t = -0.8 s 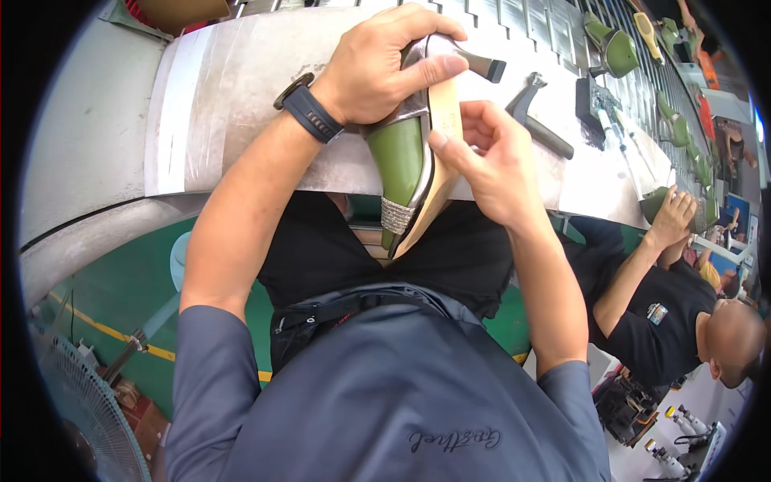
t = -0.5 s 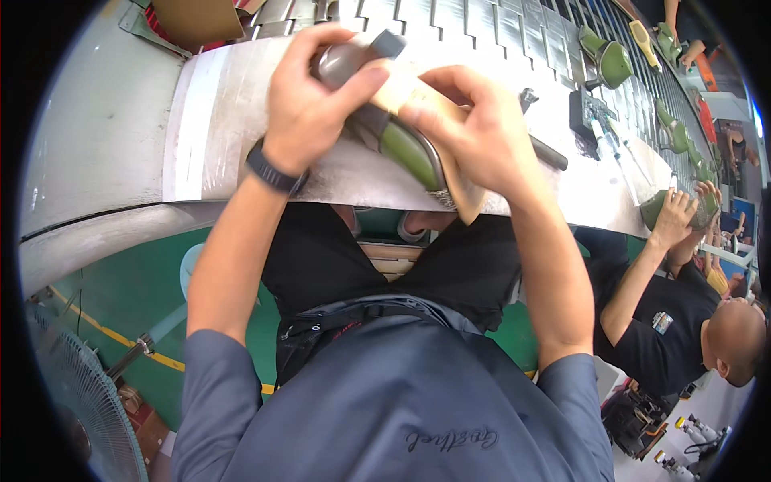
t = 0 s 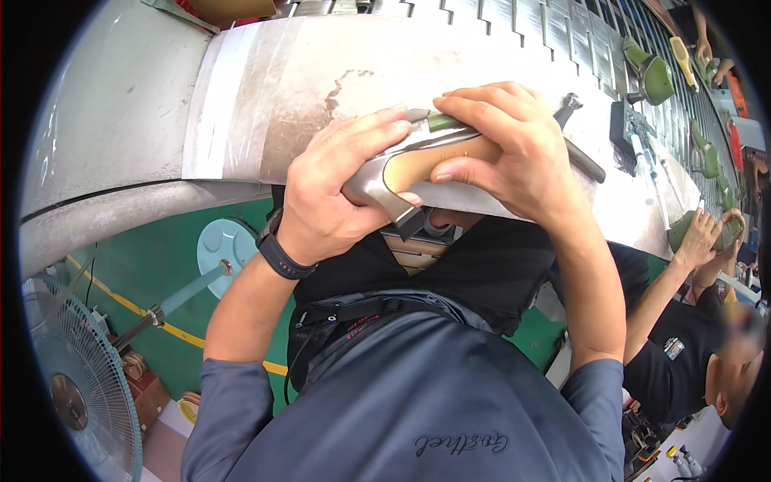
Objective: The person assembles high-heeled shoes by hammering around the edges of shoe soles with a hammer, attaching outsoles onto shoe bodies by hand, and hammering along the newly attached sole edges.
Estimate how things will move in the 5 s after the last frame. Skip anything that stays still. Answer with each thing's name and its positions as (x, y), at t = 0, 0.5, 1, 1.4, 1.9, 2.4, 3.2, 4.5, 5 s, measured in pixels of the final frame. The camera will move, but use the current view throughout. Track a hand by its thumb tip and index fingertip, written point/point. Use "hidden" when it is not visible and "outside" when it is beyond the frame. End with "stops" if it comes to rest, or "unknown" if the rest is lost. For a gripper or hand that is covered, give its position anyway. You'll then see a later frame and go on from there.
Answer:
green and silver high-heeled shoe: (436, 147) (442, 124) (440, 123) (441, 119) (440, 118) (450, 118) (467, 117) (482, 124) (486, 125)
black cobbler's hammer: (573, 147) (573, 147) (573, 147) (573, 147) (573, 147) (573, 147) (563, 147) (603, 122) (606, 89)
left hand: (407, 190)/(404, 124) (421, 212)/(421, 113) (414, 153)/(417, 116) (417, 150)/(415, 113) (421, 153)/(417, 117) (430, 146)/(418, 105) (461, 143)/(457, 73) (476, 153)/(509, 68) (479, 152)/(510, 68)
right hand: (442, 169)/(447, 101) (445, 146)/(452, 89) (447, 147)/(450, 92) (447, 146)/(458, 116) (451, 147)/(474, 138) (482, 139)/(489, 84) (565, 162)/(577, 133) (562, 124)/(565, 102) (577, 88)/(564, 80)

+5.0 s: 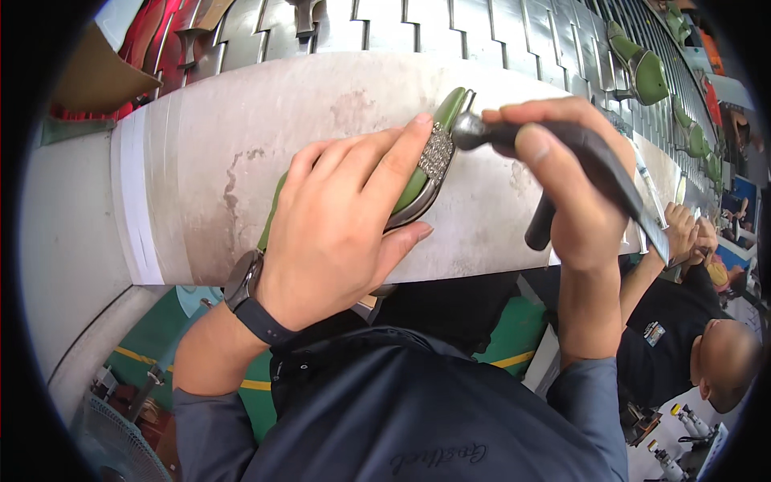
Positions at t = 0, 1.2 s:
green and silver high-heeled shoe: (404, 199) (370, 197)
black cobbler's hammer: (572, 151) (474, 313)
left hand: (403, 223)/(428, 114) (370, 221)/(371, 127)
right hand: (527, 136)/(509, 113) (425, 270)/(460, 236)

